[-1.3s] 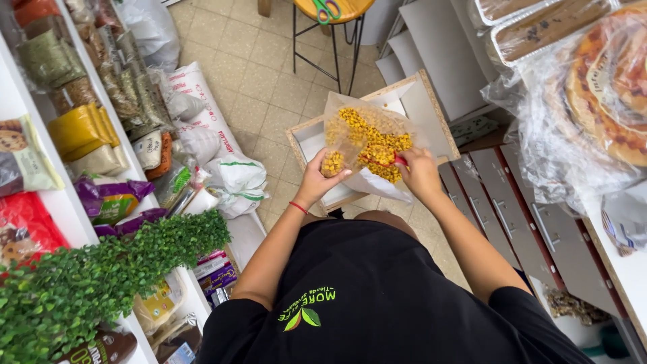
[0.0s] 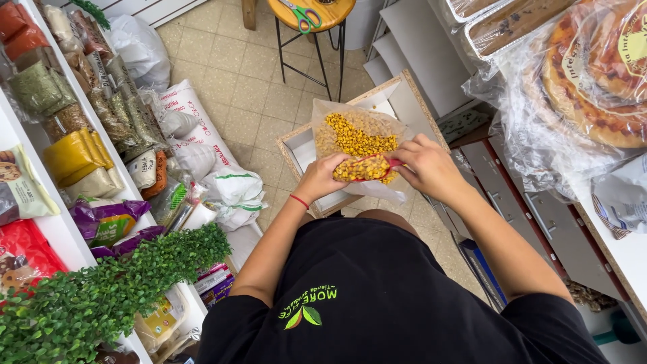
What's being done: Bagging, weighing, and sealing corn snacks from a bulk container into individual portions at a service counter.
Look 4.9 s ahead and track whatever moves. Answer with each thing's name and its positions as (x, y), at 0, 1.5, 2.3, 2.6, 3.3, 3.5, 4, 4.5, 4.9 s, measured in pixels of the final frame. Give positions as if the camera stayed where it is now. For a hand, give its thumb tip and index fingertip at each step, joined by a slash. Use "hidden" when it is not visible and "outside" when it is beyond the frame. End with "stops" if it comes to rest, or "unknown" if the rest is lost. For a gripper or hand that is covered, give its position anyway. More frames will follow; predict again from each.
red plastic scoop: (378, 167) (400, 116) (352, 148) (355, 149) (416, 163) (418, 156) (376, 162) (413, 159) (485, 214)
small clear bag of corn snacks: (352, 170) (345, 150) (316, 157) (318, 156) (334, 155) (344, 156) (347, 163) (368, 161) (418, 188)
left hand: (353, 183)/(353, 160) (364, 168)/(355, 138) (333, 172)/(317, 148) (335, 171)/(320, 147) (339, 167)/(334, 143) (343, 169)/(341, 144) (348, 176)/(349, 152) (367, 176)/(367, 152) (412, 201)/(422, 179)
right hand: (392, 168)/(391, 160) (383, 142)/(391, 120) (355, 149)/(356, 148) (351, 151)/(355, 147) (430, 175)/(430, 164) (436, 167)/(436, 156) (395, 164)/(397, 154) (433, 161)/(441, 157) (514, 228)/(520, 217)

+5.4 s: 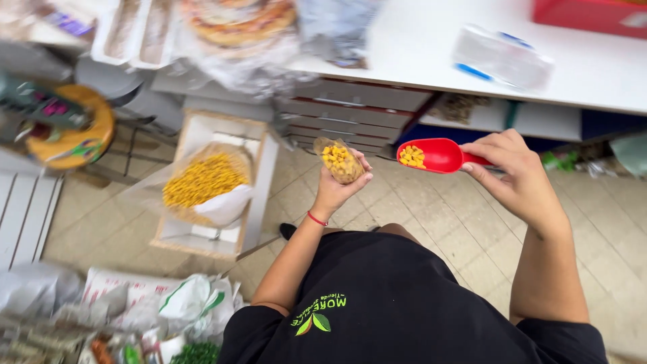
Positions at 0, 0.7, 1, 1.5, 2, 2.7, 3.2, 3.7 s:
red plastic scoop: (437, 156) outside outside outside outside outside outside outside
small clear bag of corn snacks: (340, 161) (602, 133) outside outside outside outside outside outside
left hand: (371, 176)/(362, 163) (606, 161)/(613, 125) outside outside outside outside outside outside
right hand: (463, 169)/(459, 153) outside outside outside outside outside outside outside

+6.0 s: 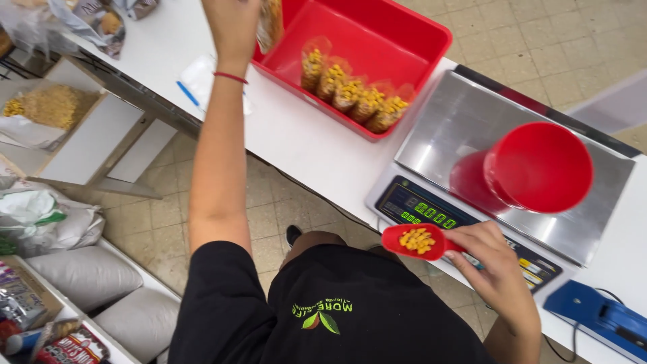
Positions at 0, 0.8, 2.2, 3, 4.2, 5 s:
red plastic scoop: (419, 242) (290, 169) (300, 122) (296, 119) stops
small clear bag of corn snacks: (269, 22) (297, 65) stops
small clear plastic bag: hidden hidden (225, 143) (225, 143) (240, 161) (246, 156)
pack of empty clear bags with blue strip: (202, 85) (202, 85) (217, 94) (206, 88) (207, 90) (213, 94)
left hand: outside (217, 69)/(213, 55) (225, 120)/(225, 106) (204, 89)/(202, 88) (204, 126)/(211, 111) (223, 151)/(238, 147)
right hand: (445, 261)/(444, 231) (305, 184)/(307, 173) (310, 140)/(316, 131) (296, 139)/(312, 120) (234, 142)/(228, 148) (225, 136)/(226, 140)

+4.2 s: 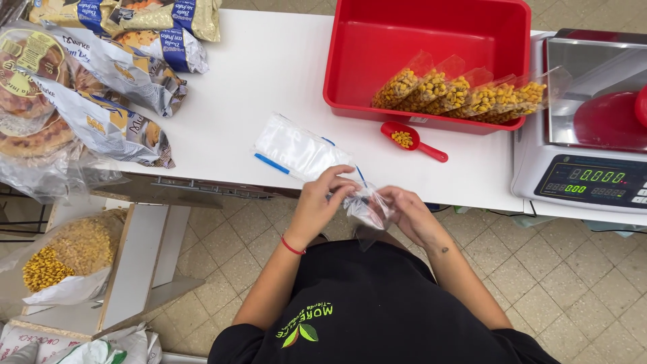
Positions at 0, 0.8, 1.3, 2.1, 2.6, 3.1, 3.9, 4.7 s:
red plastic scoop: (408, 140) (408, 140) (408, 140) (408, 140) (408, 140) (408, 140) (397, 142) (177, 272)
small clear plastic bag: (368, 206) (372, 198) (384, 198) (390, 196) (392, 200) (386, 198) (319, 202) (211, 278)
left hand: (353, 189)/(354, 170) (390, 205)/(386, 194) (390, 209)/(381, 194) (394, 208)/(393, 207) (387, 218)/(385, 218) (387, 229)/(379, 198) (333, 200)/(329, 197) (197, 291)/(196, 282)
right hand: (394, 191)/(369, 199) (381, 189)/(380, 192) (392, 187)/(394, 181) (406, 181)/(412, 183) (416, 178)/(423, 183) (407, 185)/(413, 187) (415, 151)/(416, 140) (199, 253)/(194, 247)

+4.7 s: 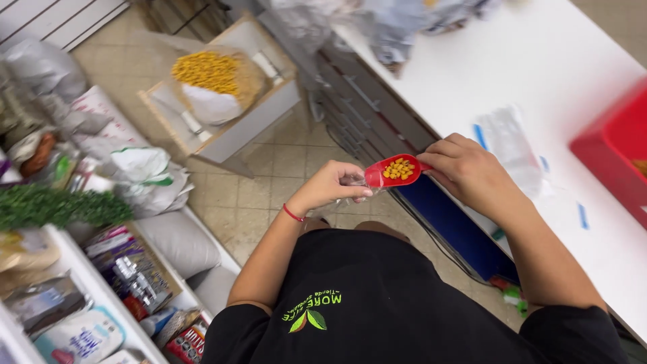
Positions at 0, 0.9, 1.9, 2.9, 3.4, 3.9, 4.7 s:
red plastic scoop: (396, 171) (232, 127) (196, 47) (137, 38) (97, 31) (97, 31) (235, 105)
small clear plastic bag: (352, 190) (223, 167) (137, 75) (133, 64) (131, 63) (128, 74) (127, 102)
left hand: (372, 196)/(371, 188) (246, 148)/(239, 136) (150, 68)/(141, 56) (152, 70)/(128, 39) (173, 84)/(169, 73) (167, 94)/(163, 85) (137, 99)/(132, 89)
right hand: (422, 170)/(421, 162) (250, 112)/(246, 107) (215, 33)/(216, 39) (139, 70)/(132, 58) (107, 29)/(112, 28) (104, 43)/(110, 44) (240, 106)/(241, 110)

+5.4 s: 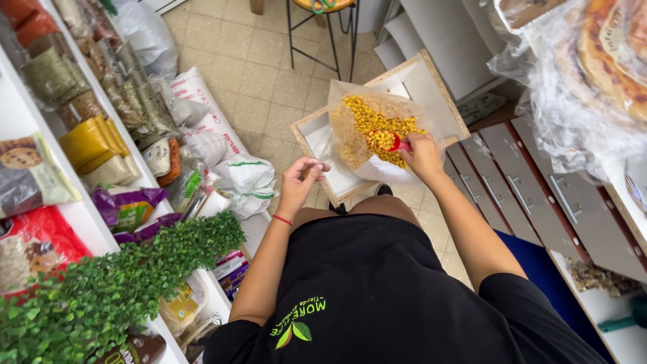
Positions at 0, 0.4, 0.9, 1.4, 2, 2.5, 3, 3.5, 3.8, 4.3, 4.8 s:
red plastic scoop: (385, 143) (413, 147) (434, 121) (424, 128) (393, 138) (416, 109) (370, 149) (383, 137) (405, 137) (425, 131) (417, 125)
small clear plastic bag: (311, 170) (326, 160) (346, 149) (358, 146) (375, 149) (364, 153) (331, 161) (330, 166) (336, 163) (345, 161) (343, 155)
left hand: (320, 166)/(322, 162) (340, 158)/(340, 154) (357, 152)/(356, 147) (359, 152)/(358, 148) (392, 168)/(388, 142) (382, 164)/(374, 142) (350, 167)/(332, 144) (344, 172)/(332, 149) (348, 169)/(343, 146) (347, 171)/(352, 150) (343, 163)/(347, 147)
right hand: (400, 152)/(404, 144) (428, 159)/(431, 149) (454, 131)/(456, 121) (446, 132)/(445, 121) (405, 125)/(411, 121) (438, 105)/(443, 106) (376, 146)/(377, 150) (379, 144)/(384, 135) (419, 146)/(421, 136) (446, 140)/(447, 130) (437, 136)/(441, 128)

